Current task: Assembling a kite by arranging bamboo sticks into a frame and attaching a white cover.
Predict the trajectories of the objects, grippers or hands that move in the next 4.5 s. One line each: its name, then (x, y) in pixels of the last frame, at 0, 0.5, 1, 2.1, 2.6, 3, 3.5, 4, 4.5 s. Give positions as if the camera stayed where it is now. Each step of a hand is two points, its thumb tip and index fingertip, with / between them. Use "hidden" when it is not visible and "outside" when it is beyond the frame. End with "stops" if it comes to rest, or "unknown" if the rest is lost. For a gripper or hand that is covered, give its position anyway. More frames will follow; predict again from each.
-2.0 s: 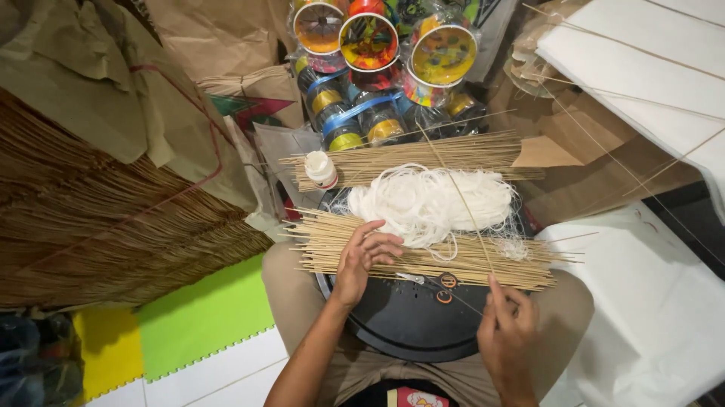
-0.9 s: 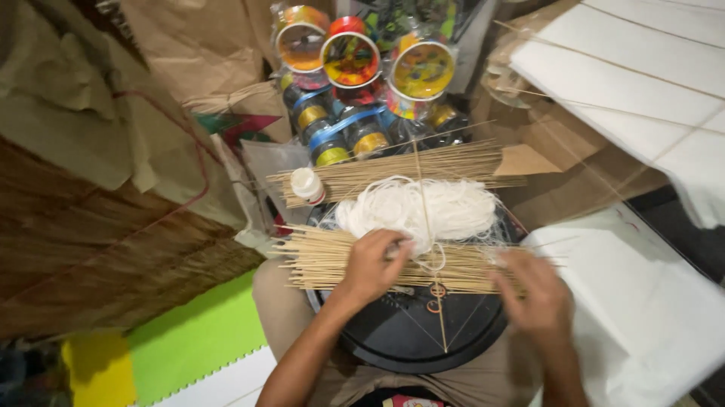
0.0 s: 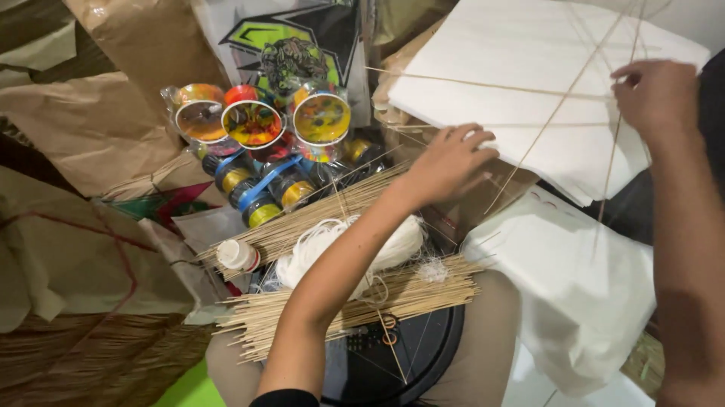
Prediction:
bamboo kite frame with bowed spar: hidden hidden hidden (522, 12) (522, 12) (557, 39) (505, 102) (417, 133) (377, 126)
crossed bamboo kite frame: (521, 125) (554, 69) (547, 131) (551, 136) stops
left hand: (489, 174)/(494, 154) (487, 167)/(489, 158) (530, 156)/(532, 136) (561, 145)/(579, 119) (530, 92)/(521, 58) (517, 55)/(514, 47) (441, 128)/(452, 93) (386, 129)/(399, 120) (367, 126)/(380, 111)
right hand: (623, 89)/(620, 78) (675, 53)/(662, 48) (702, 64)/(698, 48) (605, 183)/(601, 180) (566, 213)/(555, 211) (533, 249)/(527, 247) (566, 241)/(597, 235) (628, 119)/(637, 106) (587, 118)/(577, 109)

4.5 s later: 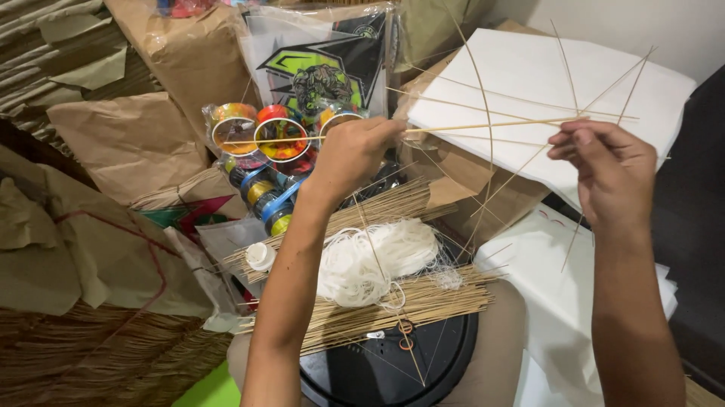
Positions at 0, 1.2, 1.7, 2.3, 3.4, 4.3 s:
bamboo kite frame with bowed spar: (410, 131) (349, 131) (339, 128) (337, 140) (374, 157) (308, 218)
crossed bamboo kite frame: (524, 101) (524, 101) (524, 101) (524, 101) hidden (306, 92)
left hand: (390, 140)/(401, 127) (344, 147)/(347, 141) (331, 147)/(335, 144) (338, 148)/(339, 140) (372, 163)/(373, 158) (309, 223)/(317, 214)
right hand: (578, 134)/(570, 127) (483, 188)/(477, 178) (485, 195)/(482, 188) (497, 193)/(500, 181) (634, 124)/(634, 114) (494, 101)/(494, 93)

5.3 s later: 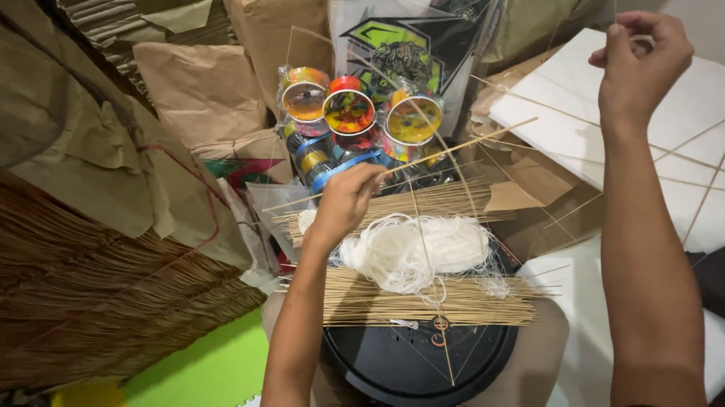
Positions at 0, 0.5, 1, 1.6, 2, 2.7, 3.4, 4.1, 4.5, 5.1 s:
bamboo kite frame with bowed spar: (397, 168) (415, 105) (407, 120) (417, 129) (423, 135) (416, 141) (392, 149) (387, 153) (405, 136) (421, 136)
crossed bamboo kite frame: (533, 4) outside outside (548, 45) stops
crossed bamboo kite frame: (595, 162) (595, 162) (595, 162) (595, 162) (626, 152) (660, 46) outside hidden hidden hidden
left hand: (381, 179)/(387, 173) (409, 114)/(413, 108) (405, 126)/(403, 126) (413, 134)/(415, 128) (415, 142)/(421, 133) (410, 148)/(417, 143) (389, 155)/(393, 152) (382, 157)/(389, 155) (401, 138)/(408, 139) (419, 138)/(423, 137)
right hand: (620, 29)/(622, 20) (599, 3)/outside (555, 24)/(544, 15) (654, 99)/(669, 88) (670, 171)/(675, 160) (723, 111)/outside outside unknown

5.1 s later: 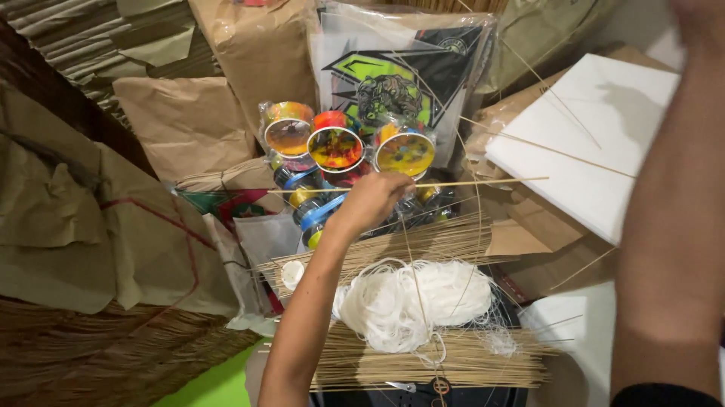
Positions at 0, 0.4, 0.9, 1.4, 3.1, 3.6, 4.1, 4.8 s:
bamboo kite frame with bowed spar: (410, 185) (411, 195) (408, 203) (400, 214) (385, 233) (386, 229) (402, 279) (422, 293)
crossed bamboo kite frame: hidden (506, 29) (510, 70) (506, 82) stops
pair of bamboo kite sticks: (578, 159) (578, 159) (578, 159) (590, 166) hidden hidden hidden (564, 100)
left hand: (407, 188)/(412, 187) (407, 199)/(407, 198) (409, 208)/(408, 205) (400, 218)/(406, 211) (382, 235)/(391, 231) (381, 234)/(389, 232) (399, 278)/(399, 282) (412, 271)/(410, 259)

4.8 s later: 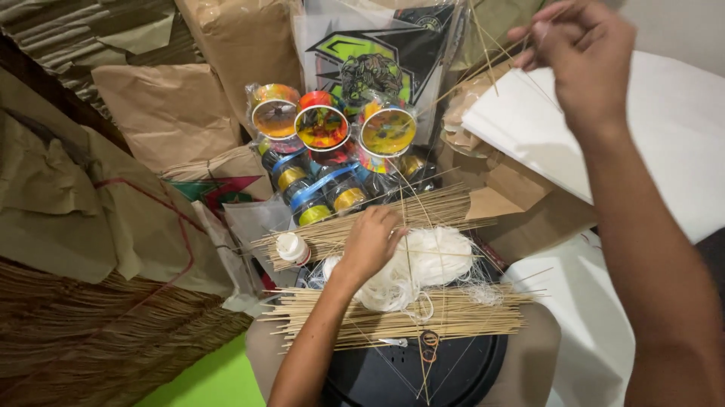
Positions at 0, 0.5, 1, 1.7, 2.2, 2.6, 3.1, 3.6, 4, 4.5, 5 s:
pair of bamboo kite sticks: (532, 40) (540, 73) (544, 62) (513, 97) (549, 34) (464, 119) (455, 122) (458, 135) (454, 143) (435, 171) (457, 166)
left hand: (403, 233)/(400, 222) (484, 181)/(497, 194) (524, 297)/(531, 293) (451, 166)/(430, 125) (431, 164)/(416, 131) (379, 110)/(401, 108) (387, 131)/(408, 126) (406, 183)/(419, 171) (430, 216)/(430, 202) (408, 199)/(407, 188) (402, 215)/(411, 211)
right hand: (540, 31)/(538, 19) (511, 90)/(513, 79) (539, 72)/(537, 57) (499, 111)/(503, 97) outside (455, 122)/(458, 101) (457, 137)/(456, 133) (456, 153)/(454, 149) (455, 159)/(452, 153) (440, 182)/(437, 175) (476, 165)/(474, 164)

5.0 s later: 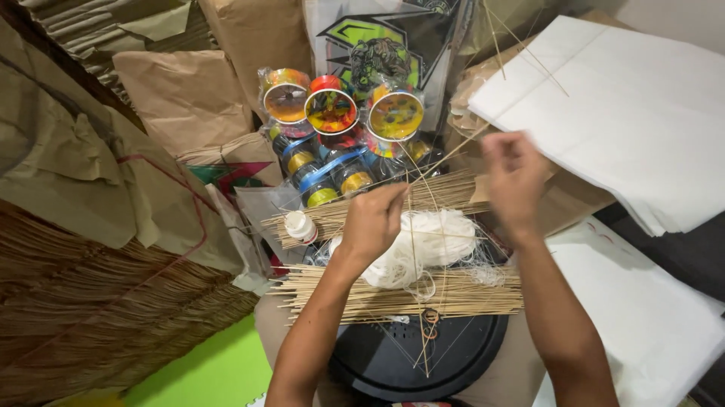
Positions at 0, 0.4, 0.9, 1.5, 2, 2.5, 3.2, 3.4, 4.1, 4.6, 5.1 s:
bamboo kite frame with bowed spar: (417, 232) (417, 232) (417, 232) (417, 232) (417, 232) (417, 232) (404, 234) (403, 236) (372, 175) (370, 196) (314, 158)
pair of bamboo kite sticks: (459, 147) (453, 143) (334, 134) (310, 142) (542, 122) (563, 120) (566, 127) stops
left hand: (404, 194)/(413, 190) (362, 198)/(369, 185) (357, 153)/(365, 146) (362, 182)/(369, 161) (392, 186)/(399, 168) (397, 197)/(404, 179) (385, 249)/(390, 236) (386, 251)/(390, 239) (271, 243)/(257, 229) (398, 211)/(402, 184) (328, 160)/(347, 163)
right hand: (477, 145)/(475, 144) (598, 78)/(602, 76) (419, 190)/(407, 179) (421, 207)/(417, 222) (576, 147)/(575, 147) (643, 155)/(646, 154) (462, 246)/(457, 235) (455, 242)/(454, 239) (470, 221)/(472, 215) (449, 237)/(447, 234) (469, 226)/(467, 222)

